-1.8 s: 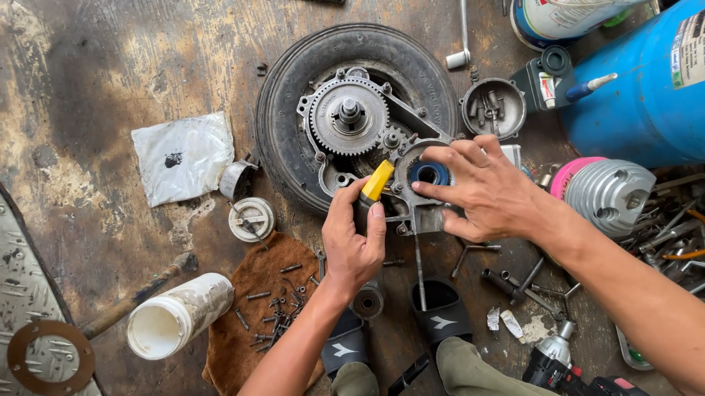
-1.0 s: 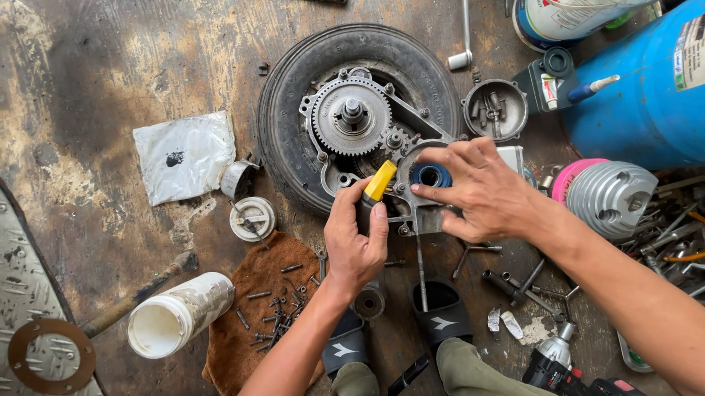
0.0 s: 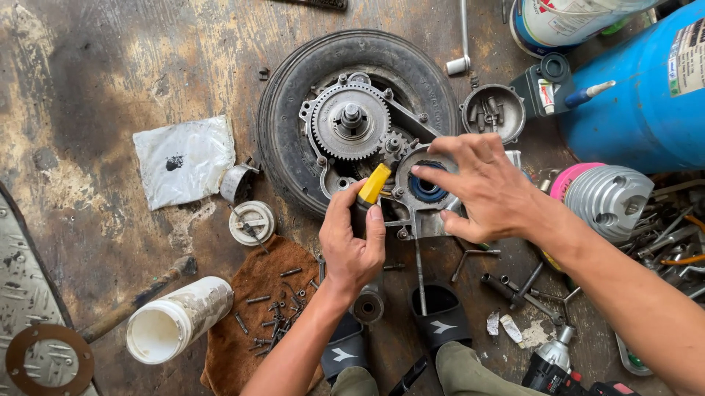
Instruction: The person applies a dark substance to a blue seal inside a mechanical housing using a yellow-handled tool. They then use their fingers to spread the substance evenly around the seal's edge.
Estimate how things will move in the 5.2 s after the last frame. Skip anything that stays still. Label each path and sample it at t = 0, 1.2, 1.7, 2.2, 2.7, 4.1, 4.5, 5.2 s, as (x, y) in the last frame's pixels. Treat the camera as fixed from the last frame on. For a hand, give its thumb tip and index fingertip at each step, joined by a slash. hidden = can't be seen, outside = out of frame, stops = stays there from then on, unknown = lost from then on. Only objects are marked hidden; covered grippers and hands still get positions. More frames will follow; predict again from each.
yellow-handled tool: (372, 187) (370, 164) (371, 163) stops
left hand: (376, 205)/(367, 177) (373, 181)/(363, 152) (375, 181)/(365, 153) stops
right hand: (450, 216)/(417, 175) (439, 231)/(411, 167) (438, 227)/(412, 173) (440, 223)/(414, 169) (439, 216)/(416, 173) (440, 208)/(413, 163) (438, 207)/(414, 163) (441, 208)/(422, 155)

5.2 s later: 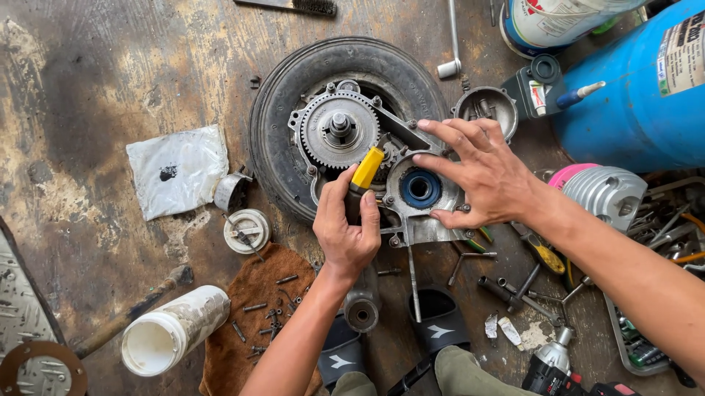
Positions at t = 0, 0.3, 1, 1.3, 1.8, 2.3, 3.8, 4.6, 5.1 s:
right hand: (435, 214)/(413, 162) (430, 213)/(410, 172) (429, 222)/(405, 174) (429, 226)/(403, 179) (431, 220)/(405, 180) (432, 216)/(407, 177) (430, 214)/(414, 167) stops

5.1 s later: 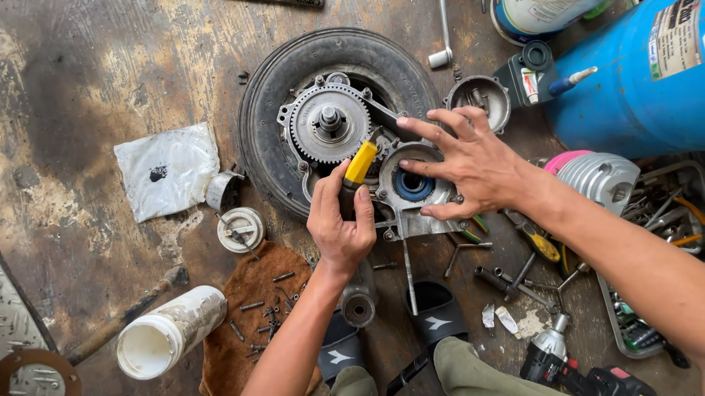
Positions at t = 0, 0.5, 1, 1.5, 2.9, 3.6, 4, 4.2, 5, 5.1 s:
right hand: (422, 213)/(405, 166) (428, 222)/(417, 160) (428, 215)/(422, 165) (431, 212)/(417, 159) (432, 223)/(437, 181) (435, 225)/(440, 192) (437, 223)/(438, 182) (440, 259)/(438, 211) (419, 248)/(429, 187) (419, 249)/(426, 190)

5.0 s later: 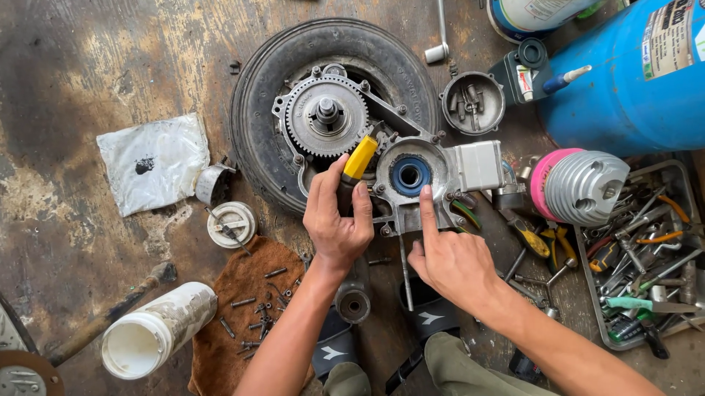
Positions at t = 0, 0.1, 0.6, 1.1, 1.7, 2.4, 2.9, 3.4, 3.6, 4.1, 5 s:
right hand: (421, 245)/(431, 185) (420, 247)/(428, 187) (425, 246)/(427, 191) (427, 244)/(433, 183) (424, 247)/(434, 188) (422, 248)/(429, 187) (420, 249)/(426, 188) (419, 249)/(420, 191) (423, 252)/(423, 197) (430, 242)/(425, 190) (417, 241)/(418, 191)

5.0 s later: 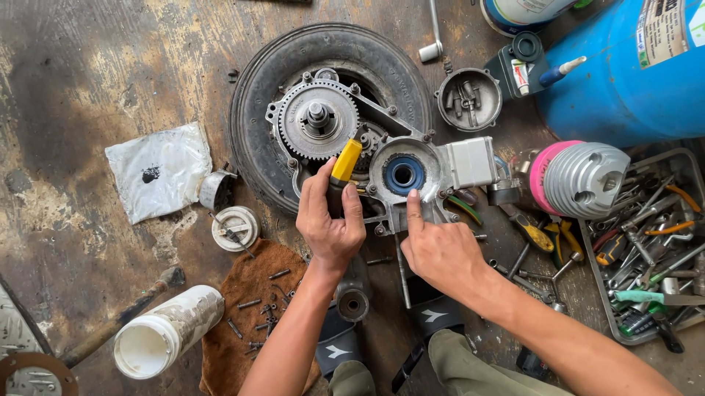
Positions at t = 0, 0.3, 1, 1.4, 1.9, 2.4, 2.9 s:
yellow-handled tool: (345, 165) (344, 164) (346, 163) (347, 166) (351, 145) (379, 144) (363, 169)
left hand: (350, 181)/(334, 154) (349, 180)/(334, 154) (351, 182)/(336, 155) (351, 185)/(336, 157) (356, 166)/(338, 136) (383, 169)/(366, 135) (247, 201)/(240, 188)
right hand: (414, 237)/(414, 187) (417, 222)/(416, 186) (420, 235)/(408, 193) (488, 175)/(466, 154) (446, 184)/(430, 146) (431, 159)/(417, 129) (364, 191)/(348, 175)

